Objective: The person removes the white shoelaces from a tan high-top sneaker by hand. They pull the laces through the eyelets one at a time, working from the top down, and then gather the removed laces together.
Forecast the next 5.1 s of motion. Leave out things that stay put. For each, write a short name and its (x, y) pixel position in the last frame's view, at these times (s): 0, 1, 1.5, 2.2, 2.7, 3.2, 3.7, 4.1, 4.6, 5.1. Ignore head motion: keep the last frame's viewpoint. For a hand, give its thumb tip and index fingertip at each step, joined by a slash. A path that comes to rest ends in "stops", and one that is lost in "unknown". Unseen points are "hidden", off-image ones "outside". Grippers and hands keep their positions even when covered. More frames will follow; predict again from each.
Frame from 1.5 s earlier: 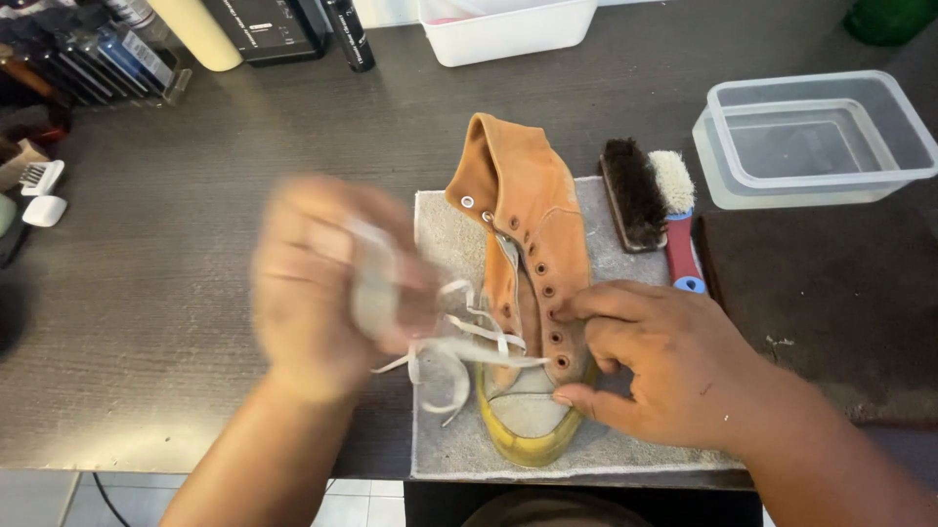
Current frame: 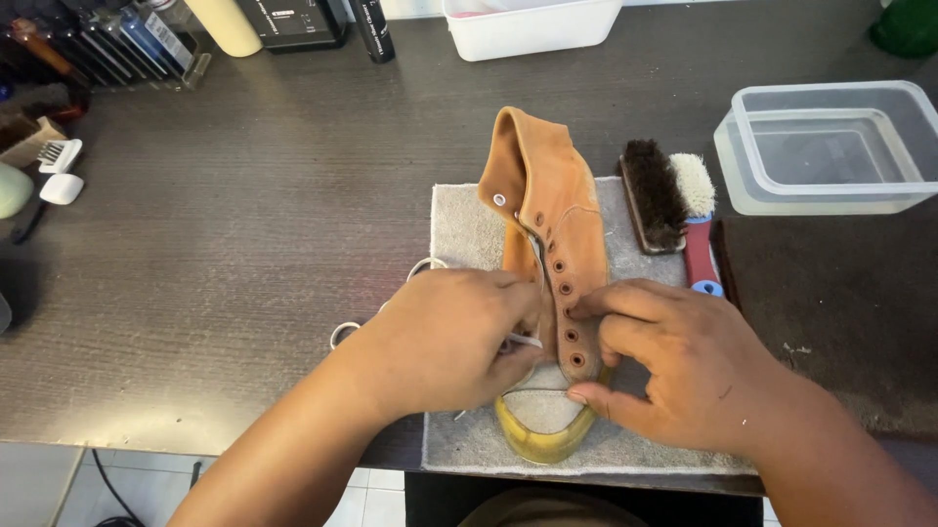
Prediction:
white shoelace: (513, 341) (383, 321) (522, 306) (543, 285) (506, 288) (573, 327) (597, 307) (534, 349) (568, 327) (565, 331)
left hand: (531, 351)/(521, 332) (550, 330)/(530, 329) (535, 313)/(557, 262) (541, 358)/(522, 359) (493, 241)/(503, 251) (546, 323)/(541, 332) (512, 346)/(515, 356) (508, 340)/(530, 354) stops
right hand: (574, 396)/(618, 367) (574, 393)/(590, 341) (572, 388)/(563, 350) (567, 387)/(582, 352) (561, 389)/(568, 342) (581, 318)/(572, 330) (653, 258)/(692, 302) (542, 362)/(553, 353) (587, 327)/(598, 301) (585, 343)/(603, 341)

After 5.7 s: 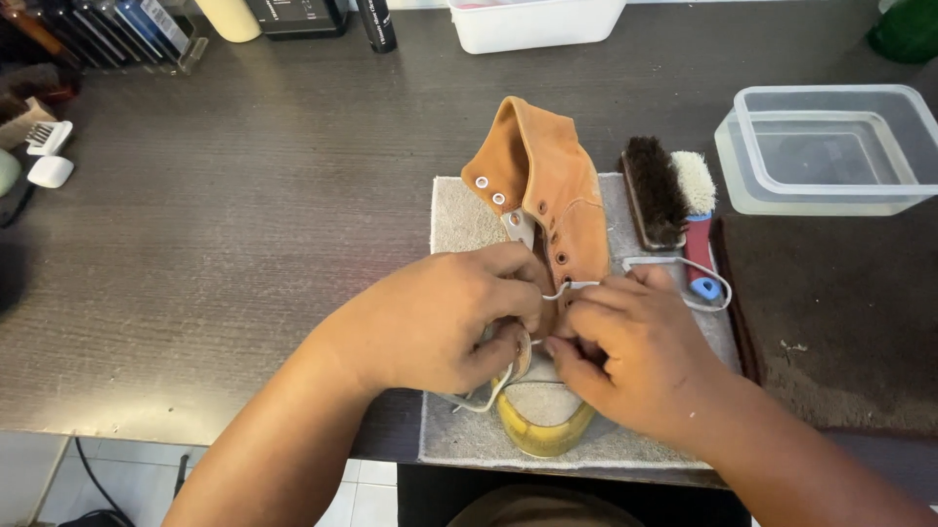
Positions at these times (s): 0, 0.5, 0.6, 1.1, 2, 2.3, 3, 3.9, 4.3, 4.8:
white shoelace: (545, 340) (556, 338) (542, 348) (583, 312) (663, 265) (618, 281) (586, 302) (597, 310) (610, 322) (591, 284)
left hand: (511, 331)/(531, 339) (493, 325)/(532, 338) (491, 323)/(530, 339) (490, 325)/(531, 342) (496, 322)/(537, 345) (522, 290)/(545, 289) (589, 320)/(580, 285) (588, 319)/(584, 299) (598, 318)/(604, 309) (518, 253)/(528, 244)
right hand: (555, 344)/(573, 351) (562, 348)/(560, 324) (547, 351)/(552, 349) (605, 307)/(613, 297) (743, 243)/(731, 255) (638, 295)/(670, 309) (606, 308)/(609, 295) (607, 317)/(601, 303) (581, 342)/(588, 311) (629, 313)/(607, 304)

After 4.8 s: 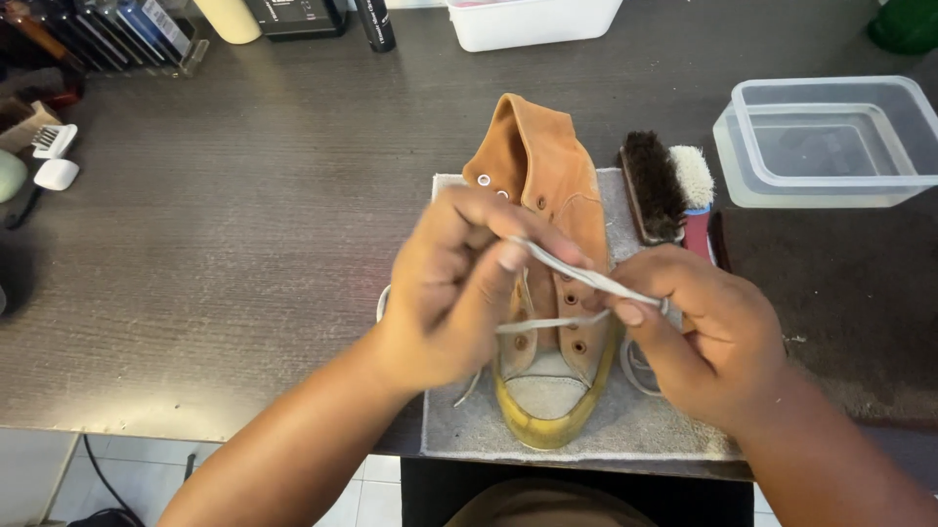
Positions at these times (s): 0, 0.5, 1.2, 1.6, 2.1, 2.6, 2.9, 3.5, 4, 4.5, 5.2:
white shoelace: (586, 278) (584, 267) (502, 187) (435, 147) (567, 276) (648, 242) (679, 184) (787, 279) (717, 211) (611, 245) (620, 271)
left hand: (512, 248)/(523, 239) (416, 183)/(412, 187) (303, 107)/(318, 138) (132, 92)/(170, 94) (555, 267)/(510, 249) (643, 270)/(655, 263) (703, 203)/(697, 205) (897, 92)/outside outside/(622, 9) (457, 192)/(472, 195) (491, 224)/(516, 214)
right hand: (625, 307)/(603, 298) (740, 265)/(712, 284) (676, 286)/(670, 263) (730, 225)/(717, 209) (674, 261)/(659, 252) (749, 224)/(732, 208) (734, 231)/(712, 217) (670, 312)/(641, 306) (766, 264)/(725, 261) (745, 242)/(738, 238) (691, 275)/(693, 256)

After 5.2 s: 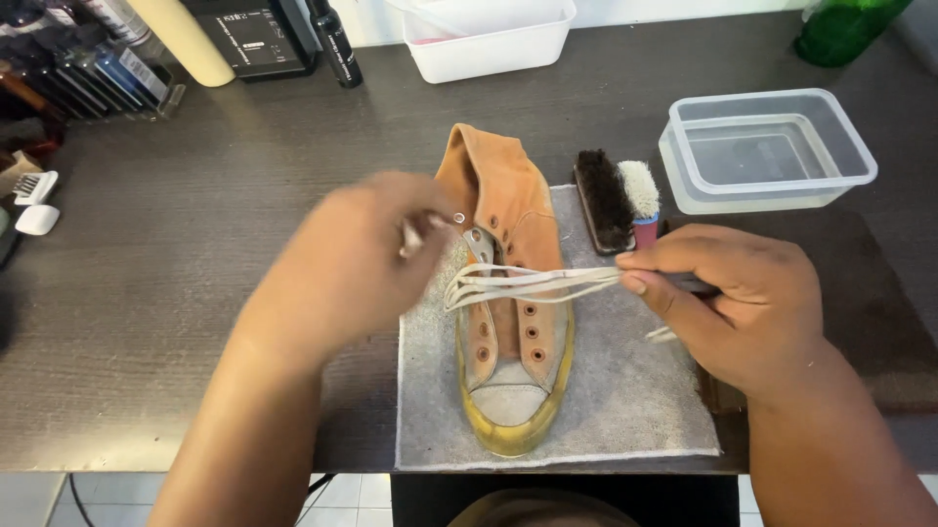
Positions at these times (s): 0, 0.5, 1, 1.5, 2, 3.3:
white shoelace: (564, 280) (641, 269) (703, 177) (627, 162) (602, 206) (558, 276)
left hand: (441, 244)/(464, 233) (637, 281)/(616, 286) (685, 170)/(705, 171) (620, 140)/(668, 158) (597, 176)/(641, 190) (511, 260)/(539, 253)
right hand: (625, 280)/(626, 262) (660, 271)/(668, 249) (690, 257)/(702, 230) (613, 282)/(616, 268) (620, 283)/(579, 255) (627, 295)/(617, 268)

